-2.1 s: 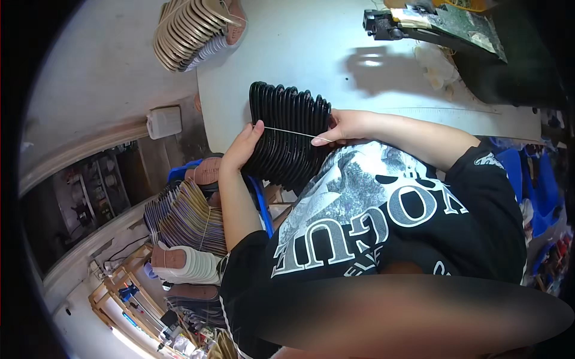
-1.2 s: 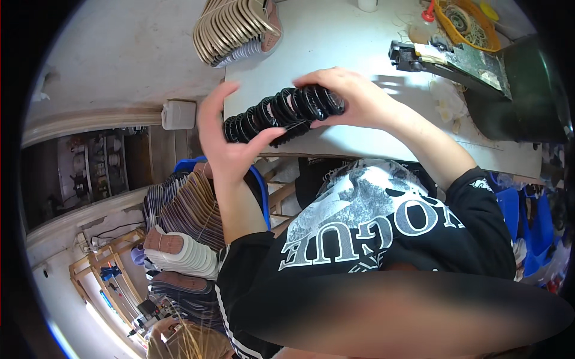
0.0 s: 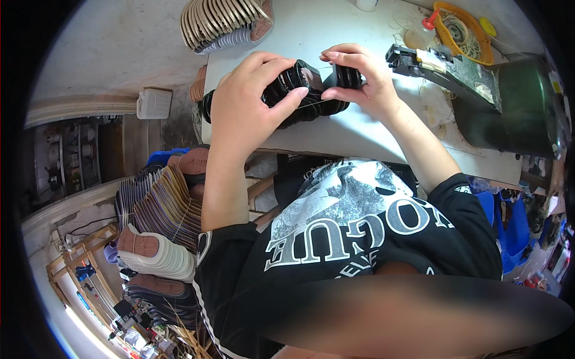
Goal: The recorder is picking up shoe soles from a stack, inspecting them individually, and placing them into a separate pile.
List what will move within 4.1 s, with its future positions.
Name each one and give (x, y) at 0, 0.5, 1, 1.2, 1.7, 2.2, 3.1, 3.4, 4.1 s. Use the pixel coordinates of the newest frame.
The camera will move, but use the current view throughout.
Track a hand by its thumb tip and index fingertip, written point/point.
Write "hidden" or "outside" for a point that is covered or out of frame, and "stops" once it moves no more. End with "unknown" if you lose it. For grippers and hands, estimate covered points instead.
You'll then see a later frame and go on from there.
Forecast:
tied bundle of black soles: (287, 93) (290, 92) (303, 97) (306, 99) (277, 102) (286, 90) (285, 98) (279, 102) (221, 56)
left hand: (306, 96)/(295, 67) (310, 99)/(294, 69) (330, 105)/(308, 68) (330, 111)/(306, 71) (282, 120)/(273, 69) (274, 107)/(256, 80) (269, 101)/(248, 93) (262, 106)/(245, 119) (226, 83)/(190, 54)
right hand: (323, 102)/(324, 63) (313, 111)/(312, 66) (322, 111)/(321, 67) (317, 116)/(312, 69) (305, 117)/(297, 71) (315, 110)/(329, 57) (308, 106)/(319, 67) (304, 115)/(309, 88) (275, 53)/(273, 9)

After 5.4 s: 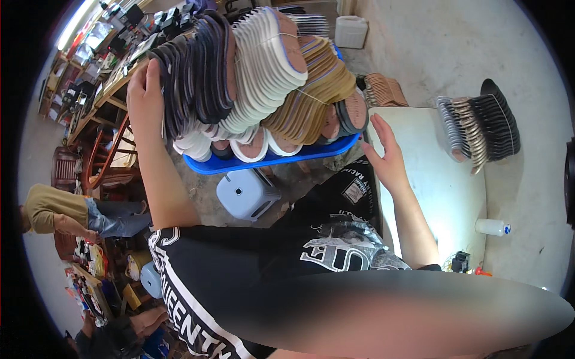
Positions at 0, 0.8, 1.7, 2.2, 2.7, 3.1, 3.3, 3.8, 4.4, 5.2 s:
loose stack of dark-edged pink soles: (193, 76) (200, 83) (233, 79) (431, 161) (415, 173) (417, 182) (428, 177) (422, 158) (420, 165) (420, 165)
pink sole with dark edging: hidden hidden hidden (463, 192) (436, 181) (438, 212) (443, 222) (443, 197) (464, 251) (462, 263)
left hand: (158, 63)/(160, 65) (153, 91)/(167, 75) (200, 156)/(213, 104) (364, 133)/(406, 162) (418, 143)/(405, 142) (441, 181)/(449, 156) (435, 228)/(455, 213) (436, 207)/(453, 196) (480, 238)/(478, 236) (471, 260)/(475, 252)
right hand: (364, 146)/(375, 115) (213, 100)/(228, 80) (239, 163)/(287, 68) (399, 247)/(463, 229) (399, 209)/(433, 199) (420, 212)/(425, 219) (414, 222)/(421, 225) (418, 206)/(422, 204) (458, 265)/(470, 260) (457, 275)/(449, 270)

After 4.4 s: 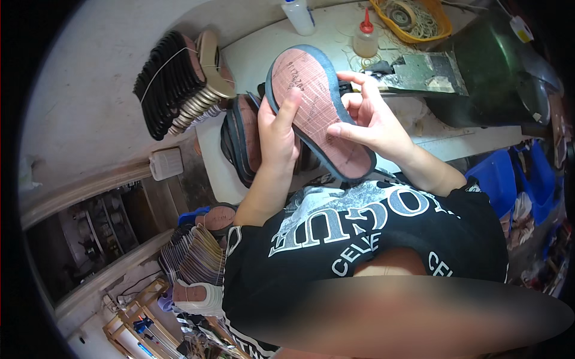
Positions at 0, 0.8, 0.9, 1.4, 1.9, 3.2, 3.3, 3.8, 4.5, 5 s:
pink sole with dark edging: (316, 112) (337, 106) (340, 106) (345, 117) (351, 114) (358, 102) (358, 103) (364, 103) (351, 80) (342, 87)
left hand: (291, 91)/(296, 77) (331, 89)/(322, 74) (326, 77)/(318, 68) (322, 88)/(324, 71) (335, 79)/(330, 71) (332, 71)/(330, 67) (330, 72)/(328, 67) (338, 72)/(335, 67) (344, 48)/(322, 17) (354, 85)/(341, 71)
right hand: (335, 127)/(335, 84) (355, 114)/(350, 124) (364, 105)/(357, 121) (358, 111)/(345, 126) (359, 99)/(358, 116) (384, 141)/(372, 151) (381, 143)/(371, 156) (393, 158)/(380, 165) (373, 106)/(351, 112) (367, 90)/(345, 101)

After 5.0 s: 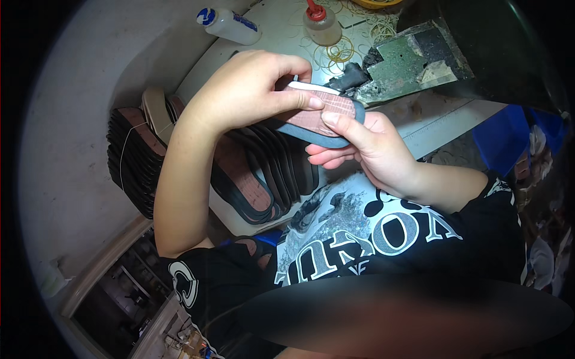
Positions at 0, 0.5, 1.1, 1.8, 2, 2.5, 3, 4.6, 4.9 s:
pink sole with dark edging: (301, 115) (297, 137) (342, 150) (326, 124) (317, 119) (318, 109) (309, 112) (325, 180) (344, 186)
left hand: (315, 107)/(294, 89) (309, 99)/(288, 113) (307, 87)/(305, 117) (288, 73)/(278, 98) (314, 103)/(304, 83) (303, 76)/(272, 54) (311, 106)/(296, 87) (315, 167)/(307, 138) (326, 167)/(294, 133)
right hand: (331, 115)/(311, 129) (329, 99)/(314, 116) (321, 87)/(315, 98) (350, 153)/(338, 147) (331, 132)/(317, 128) (334, 140)/(320, 147) (344, 111)/(325, 131) (338, 147)/(345, 137) (374, 156)/(380, 156)

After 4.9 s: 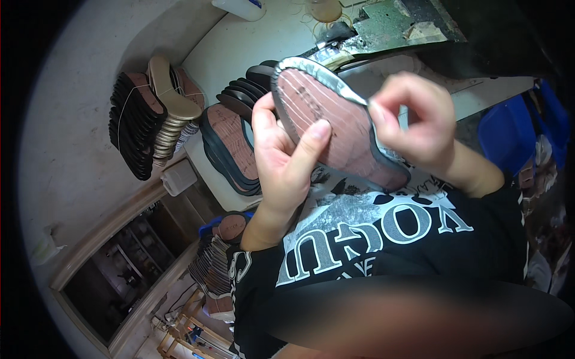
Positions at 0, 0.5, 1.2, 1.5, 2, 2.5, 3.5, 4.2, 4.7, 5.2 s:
pink sole with dark edging: (334, 126) (338, 103) (236, 153) (344, 140) (324, 102) (343, 130) stops
pink sole with dark edging: hidden hidden hidden hidden hidden hidden hidden (285, 125) (302, 104) (325, 87)
pink sole with dark edging: hidden hidden hidden hidden hidden (270, 121) (247, 129) (233, 114) stops
left hand: (320, 121)/(291, 88) (301, 76)/(307, 78) (209, 113)/(226, 112) (276, 120)/(274, 125) (296, 122)/(291, 125) (263, 142)/(258, 141) (226, 138)/(235, 126) (252, 115)/(256, 81) (279, 83)/(265, 67) (282, 41)/(279, 40)
right hand: (374, 114)/(381, 113) (366, 157)/(362, 158) (345, 182)/(353, 181) (389, 149)/(397, 149) (335, 117)/(332, 95) (283, 142)/(302, 128) (275, 154)/(270, 148) (310, 111)/(298, 119) (313, 114)/(331, 126) (363, 130)/(360, 146)

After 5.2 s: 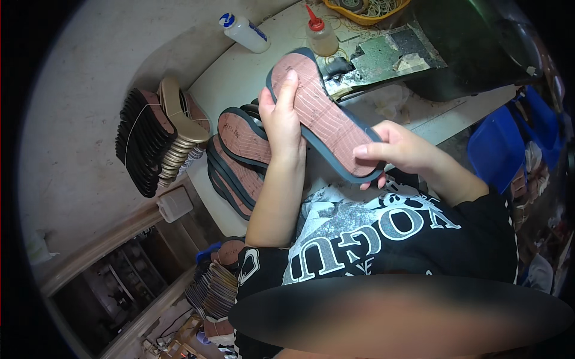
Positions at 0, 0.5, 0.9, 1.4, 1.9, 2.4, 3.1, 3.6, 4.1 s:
pink sole with dark edging: (323, 117) (323, 99) (308, 88) (296, 97) (280, 124) (327, 145) (318, 107) (310, 99) (301, 95)
left hand: (287, 75)/(283, 75) (289, 52)/(286, 58) (304, 57)/(289, 28) (305, 87)/(284, 82) (300, 91)/(285, 102) (318, 90)/(308, 117) (290, 63)/(284, 85) (311, 86)/(296, 81) (303, 85)/(296, 69)
right hand: (356, 152)/(355, 167) (351, 132)/(337, 154) (326, 105)/(308, 124) (323, 90)/(305, 108) (318, 80)/(303, 97) (326, 90)/(323, 103) (331, 128)/(321, 128) (321, 139)/(312, 139) (321, 104)/(305, 110)

